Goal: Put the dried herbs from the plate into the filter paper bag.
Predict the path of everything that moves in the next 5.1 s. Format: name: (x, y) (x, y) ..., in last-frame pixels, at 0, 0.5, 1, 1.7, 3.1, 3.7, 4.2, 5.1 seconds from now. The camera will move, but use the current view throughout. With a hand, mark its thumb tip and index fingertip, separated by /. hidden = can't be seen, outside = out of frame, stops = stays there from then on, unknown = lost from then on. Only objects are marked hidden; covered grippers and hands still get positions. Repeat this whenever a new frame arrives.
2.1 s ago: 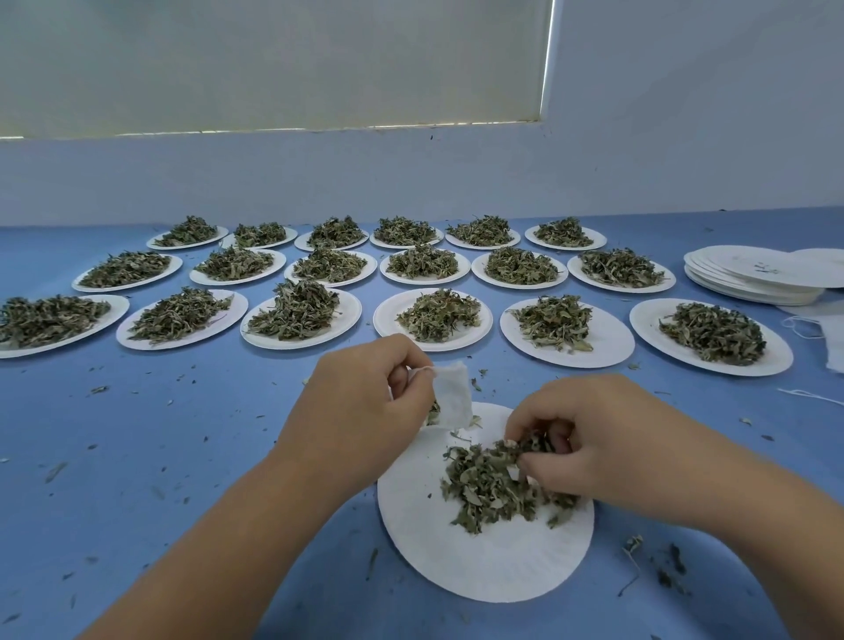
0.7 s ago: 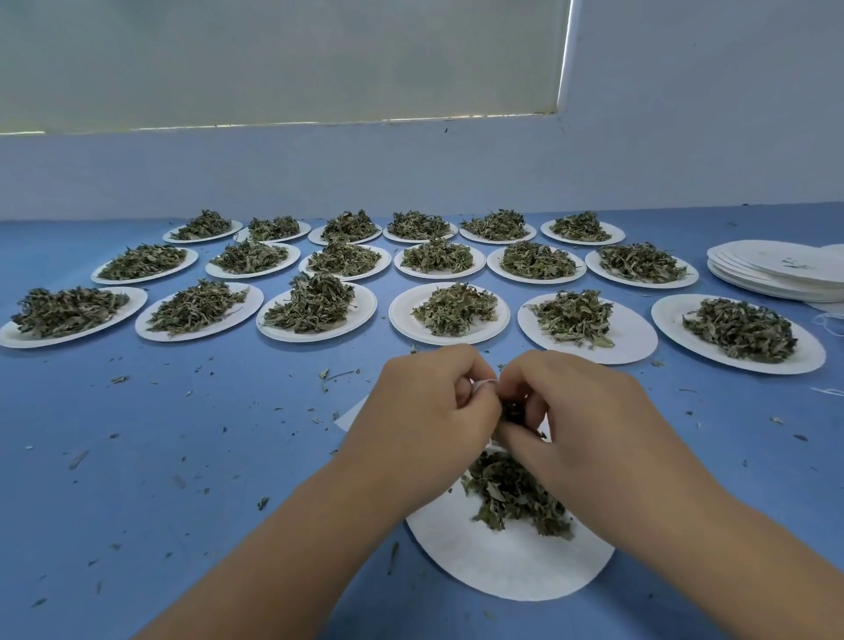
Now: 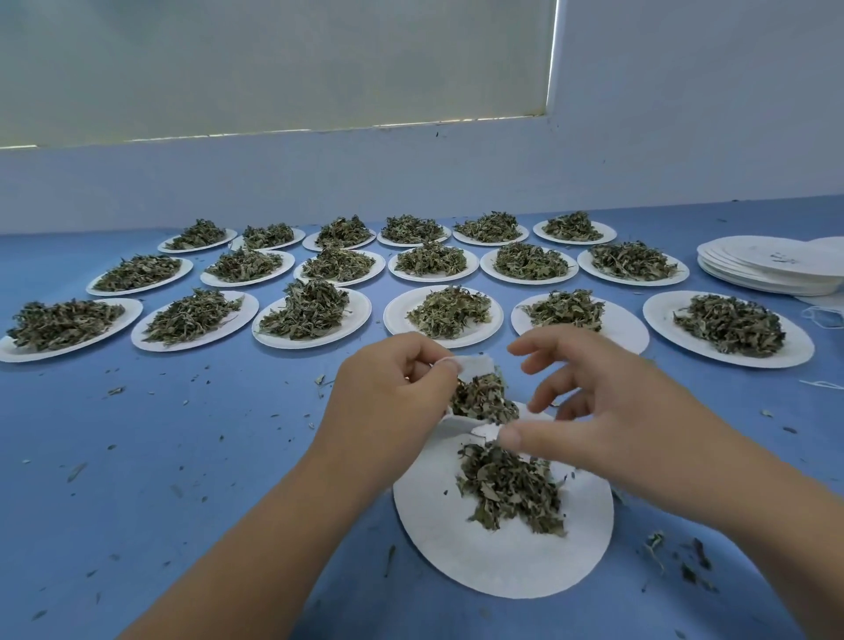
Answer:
white filter paper bag: (472, 393) (490, 418) (484, 403) (444, 384) (481, 416) (479, 405) (480, 410) (474, 395)
small heap of dried herbs: (510, 488) (510, 488) (510, 488) (510, 488) (512, 412) (503, 407) (488, 416) (478, 404)
left hand: (456, 362)/(458, 384) (483, 382)/(495, 390) (473, 373)/(483, 387) (427, 342)/(442, 352) (465, 382)/(469, 399) (472, 382)/(479, 400) (470, 376)/(480, 393) (457, 361)/(462, 382)
right hand: (495, 441)/(495, 354) (492, 416)/(487, 411) (480, 450)/(453, 425) (535, 460)/(508, 414) (493, 427)/(479, 411) (467, 426)/(477, 398) (484, 412)/(470, 412) (489, 417)/(482, 396)

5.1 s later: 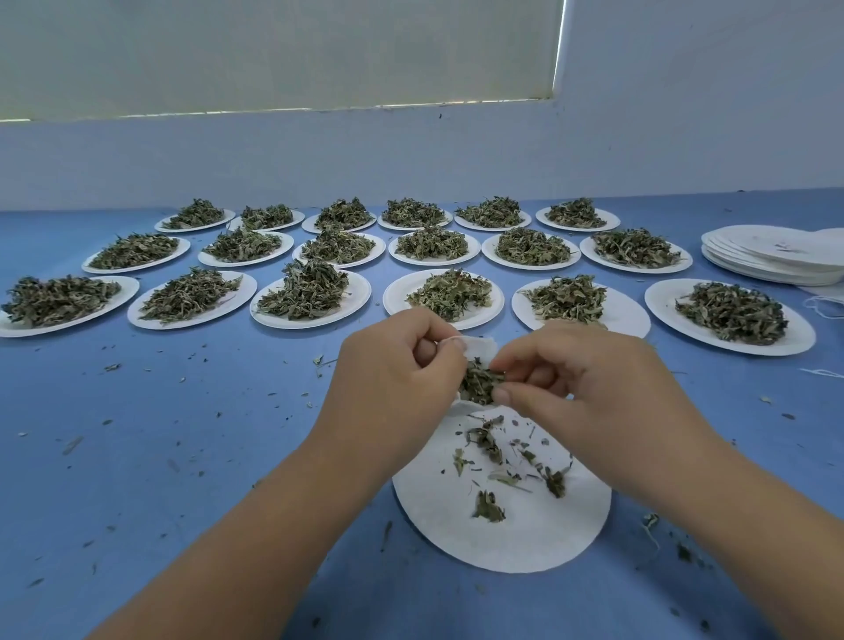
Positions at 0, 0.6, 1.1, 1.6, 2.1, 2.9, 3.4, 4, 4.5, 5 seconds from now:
white filter paper bag: (475, 375) (475, 378) (448, 367) (450, 365) (439, 363) (438, 364) (442, 364) (449, 366) (471, 378) (475, 391)
small heap of dried herbs: (479, 383) (480, 400) (447, 361) (448, 363) (439, 354) (439, 355) (443, 358) (450, 363) (468, 387) (471, 385)
left hand: (458, 341)/(463, 361) (462, 343)/(474, 362) (427, 322)/(440, 336) (428, 323)/(442, 340) (415, 315)/(426, 332) (414, 316)/(426, 332) (416, 319)/(432, 337) (422, 326)/(439, 342) (447, 342)/(458, 362) (467, 353)/(477, 372)
right hand: (489, 396)/(483, 374) (477, 427)/(447, 393) (537, 469)/(515, 417) (523, 463)/(513, 469) (459, 534)/(439, 401) (514, 501)/(480, 416) (481, 530)/(456, 432) (483, 482)/(454, 489) (520, 415)/(505, 409) (482, 407)/(467, 383)

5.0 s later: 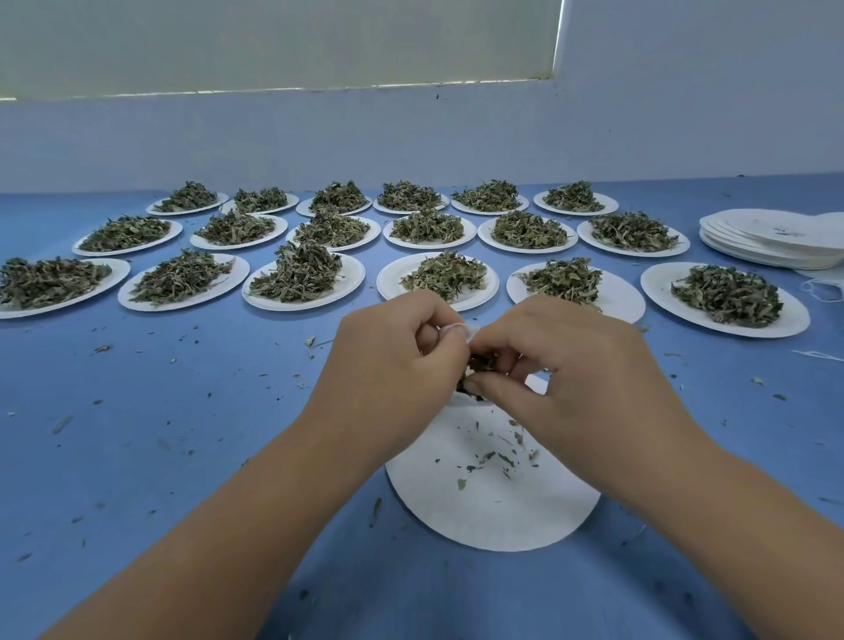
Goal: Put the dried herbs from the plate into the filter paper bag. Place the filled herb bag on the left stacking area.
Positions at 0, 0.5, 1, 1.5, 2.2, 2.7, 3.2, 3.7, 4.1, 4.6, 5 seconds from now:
white filter paper bag: (466, 369) (464, 354) (460, 343) (481, 355) (467, 340) (456, 366) (367, 300) outside outside outside outside
left hand: (458, 332)/(467, 350) (445, 317)/(457, 335) (449, 312)/(462, 326) (471, 318)/(498, 324) (456, 304)/(482, 306) (431, 309)/(455, 299) (342, 326)/(349, 291) outside outside outside outside
right hand: (471, 385)/(456, 360) (506, 345)/(494, 337) (473, 398)/(432, 378) (451, 411)/(447, 408) (459, 408)/(456, 398) (457, 379)/(437, 348) (367, 270)/(394, 287) outside outside outside outside

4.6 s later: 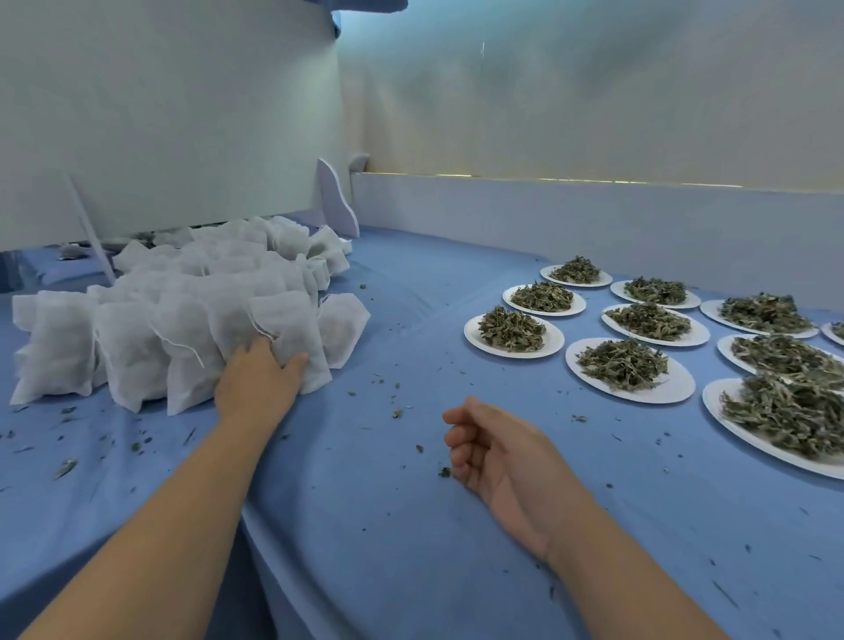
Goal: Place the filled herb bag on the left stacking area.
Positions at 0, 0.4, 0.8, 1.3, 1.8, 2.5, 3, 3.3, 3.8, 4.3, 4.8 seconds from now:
left hand: (302, 354)/(270, 354) (377, 390)/(375, 372) outside outside outside unknown
right hand: (459, 403)/(441, 423) (501, 409)/(486, 412) outside outside outside unknown

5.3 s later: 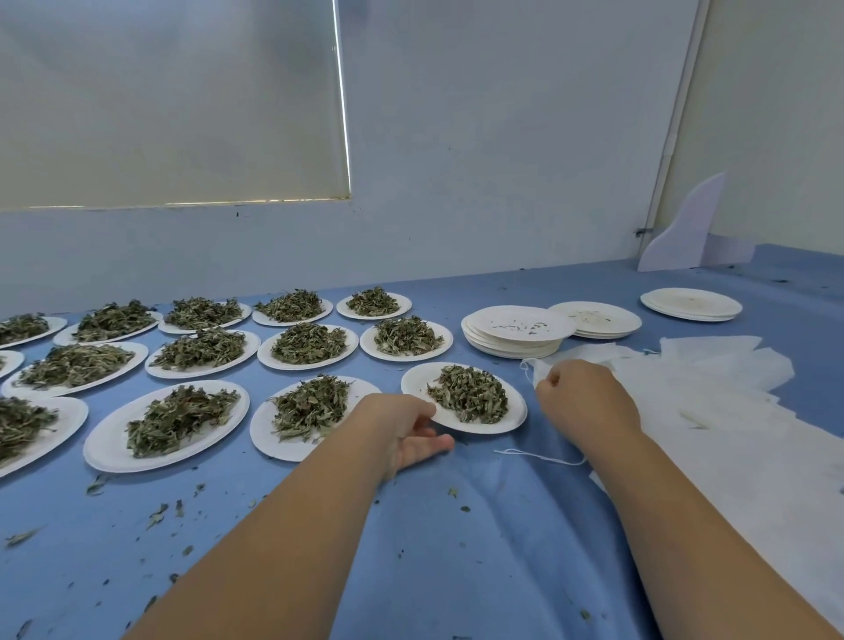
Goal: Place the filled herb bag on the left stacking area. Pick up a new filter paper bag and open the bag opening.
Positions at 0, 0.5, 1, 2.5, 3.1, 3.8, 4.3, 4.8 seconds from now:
white filter paper bag: (561, 362) (550, 357) (483, 344) (46, 532) (63, 516) (58, 494) (84, 498) (98, 490)
white paper plate: (464, 399) (441, 418) (194, 557) outside stops
heap of dried green herbs: (468, 393) (443, 413) (187, 555) outside stops
left hand: (439, 419)/(435, 420) (389, 453)/(384, 451) (71, 616)/outside (25, 493)/(43, 509) (38, 498)/(15, 506) (4, 466)/outside (6, 505)/(28, 485) (15, 465)/(16, 466)
right hand: (557, 377)/(561, 399) (553, 358)/(556, 386) (489, 331)/(484, 344) (42, 475)/(33, 473) (57, 490)/(15, 470) (30, 519)/(14, 478) (61, 511)/(31, 477) (85, 501)/(54, 473)

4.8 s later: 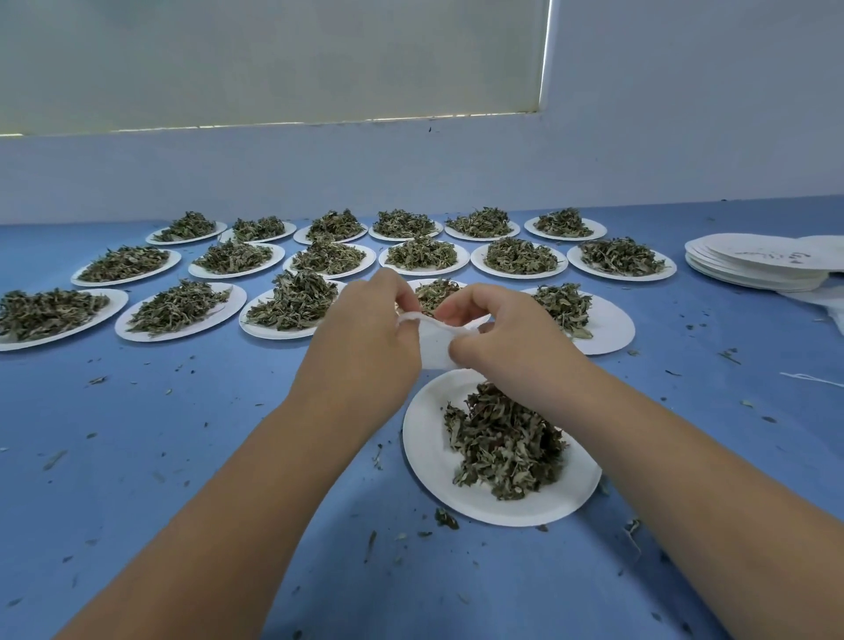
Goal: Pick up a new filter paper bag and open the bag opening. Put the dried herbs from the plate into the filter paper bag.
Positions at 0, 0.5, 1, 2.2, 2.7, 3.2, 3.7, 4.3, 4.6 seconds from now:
white filter paper bag: (434, 343) (445, 324) (442, 339) (458, 362) (466, 363) (461, 354) stops
left hand: (409, 307)/(416, 306) (420, 310)/(442, 310) (411, 323)/(424, 328) (453, 345)/(459, 354) (459, 346)/(469, 358) (455, 343)/(467, 354) (451, 341)/(463, 353) (435, 323)/(439, 340) (437, 327)/(445, 345)
right hand: (451, 345)/(431, 319) (455, 307)/(456, 319) (472, 404)/(451, 382) (466, 374)/(472, 363) (457, 371)/(455, 345) (457, 371)/(451, 349) (463, 357)/(445, 356) (456, 386)/(477, 338) (473, 359)/(481, 355)

